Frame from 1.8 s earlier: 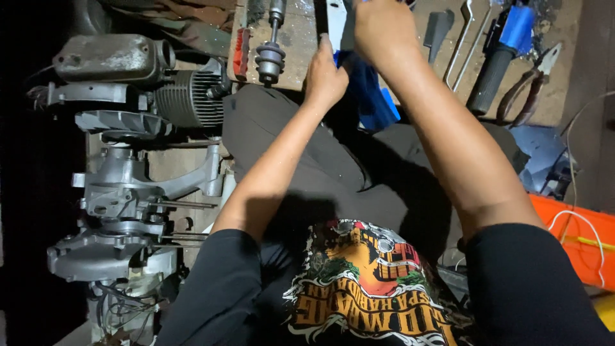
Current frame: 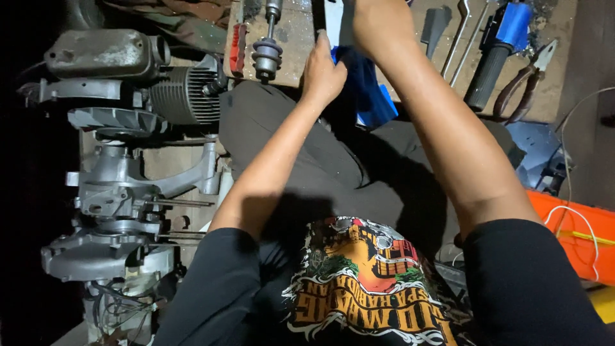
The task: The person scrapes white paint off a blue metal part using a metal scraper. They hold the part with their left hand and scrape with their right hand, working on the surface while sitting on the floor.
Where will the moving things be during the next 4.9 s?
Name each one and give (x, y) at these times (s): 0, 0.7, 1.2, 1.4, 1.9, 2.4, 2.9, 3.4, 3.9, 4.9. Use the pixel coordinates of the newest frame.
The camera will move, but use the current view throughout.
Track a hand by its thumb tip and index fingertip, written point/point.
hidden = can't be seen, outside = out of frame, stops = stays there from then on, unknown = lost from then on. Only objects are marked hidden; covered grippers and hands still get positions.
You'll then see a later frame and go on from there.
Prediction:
narrow metal scraper blade: hidden (345, 25) (344, 11) (342, 20) (343, 5) (344, 18) (344, 18) (344, 8) (344, 14) (346, 14)
left hand: (343, 55)/(323, 29) (340, 58)/(326, 33) (326, 63)/(322, 29) (339, 58)/(327, 33) (338, 59)/(323, 28) (330, 62)/(324, 30) (337, 62)/(325, 32) (327, 67)/(324, 31) (338, 64)/(323, 30) (336, 65)/(328, 38)

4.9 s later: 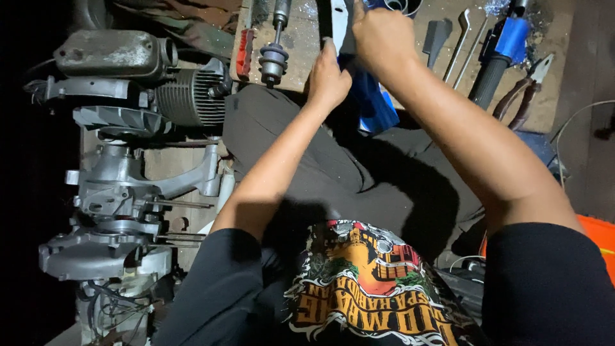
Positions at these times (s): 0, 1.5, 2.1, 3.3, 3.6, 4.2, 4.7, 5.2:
right hand: (367, 32)/(361, 2) (366, 25)/outside (362, 29)/outside (364, 23)/(361, 10) (364, 19)/outside (365, 32)/outside (362, 21)/(359, 6) (363, 26)/outside

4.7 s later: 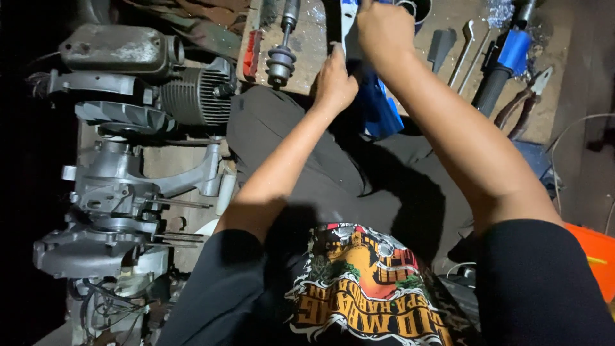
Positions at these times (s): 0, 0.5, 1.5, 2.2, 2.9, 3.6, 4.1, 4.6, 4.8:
right hand: (370, 25)/(368, 10) (371, 29)/(369, 4) (376, 47)/(368, 9) (374, 46)/(370, 12) (374, 42)/(370, 13) (375, 43)/(372, 13) (375, 50)/(371, 16) (374, 51)/(373, 15) (373, 49)/(371, 28)

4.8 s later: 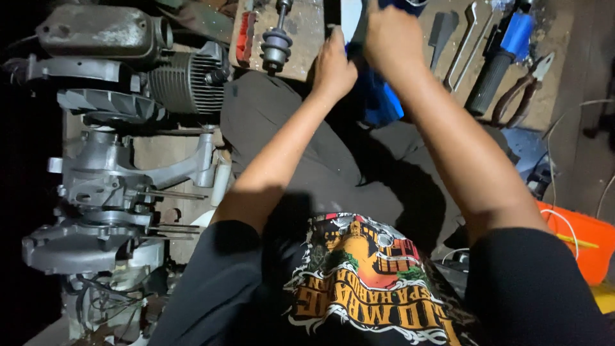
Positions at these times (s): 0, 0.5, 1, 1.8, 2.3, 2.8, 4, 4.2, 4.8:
right hand: (374, 37)/(372, 14) (373, 29)/outside (374, 33)/(374, 12) (381, 30)/(372, 10) (375, 29)/outside (375, 21)/(373, 10) (370, 34)/(366, 1) (376, 27)/outside (376, 12)/(371, 4)

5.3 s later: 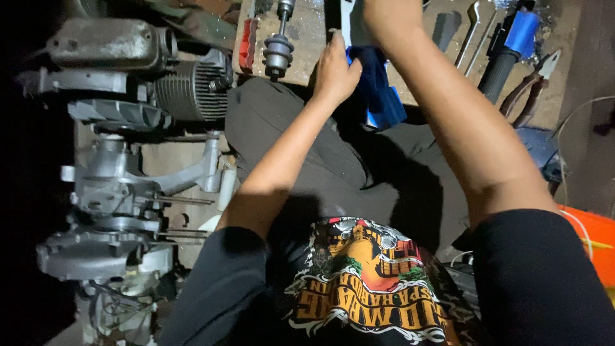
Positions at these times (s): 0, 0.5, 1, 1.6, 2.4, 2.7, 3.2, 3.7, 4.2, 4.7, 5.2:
blue metal housing with pale patch: (368, 51) (376, 40) (377, 41) (375, 41) (375, 41) (373, 42) (373, 41) (372, 40) (372, 40) (372, 40) (376, 37)
narrow metal scraper blade: (358, 21) (429, 64) (441, 75) (425, 73) stops
dark gray flat brush with tapered handle: (445, 30) (445, 30) (445, 30) (436, 32) (447, 1) outside outside outside outside (364, 17) (368, 26)
left hand: (354, 61)/(343, 42) (363, 52)/(342, 35) (365, 52)/(340, 31) (362, 52)/(341, 34) (362, 52)/(333, 30) (361, 54)/(344, 44) stops
right hand: (373, 29)/(368, 8) (412, 69)/(415, 51) (411, 83)/(415, 75) (444, 81)/(445, 68) (449, 53)/(447, 40) (390, 32)/(392, 13) (386, 15)/(384, 8) (382, 17)/outside (386, 41)/(386, 31) (380, 55)/(385, 38) (389, 77)/(389, 54)

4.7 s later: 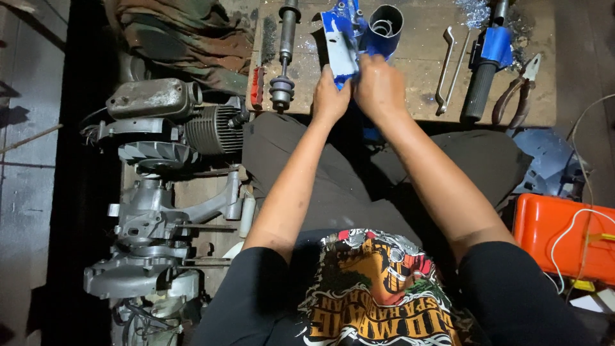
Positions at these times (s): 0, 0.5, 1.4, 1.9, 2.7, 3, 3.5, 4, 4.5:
dark gray flat brush with tapered handle: (348, 50) (352, 56) (367, 69) (372, 74) (333, 46) (343, 26) (331, 19) (319, 12) (446, 21)
right hand: (364, 76)/(366, 62) (373, 93)/(370, 75) (371, 106)/(377, 92) (382, 115)/(383, 99) (359, 75)/(359, 57) (365, 64)/(361, 45) (355, 54)/(352, 43) (344, 45)/(343, 37) (436, 63)/(440, 49)

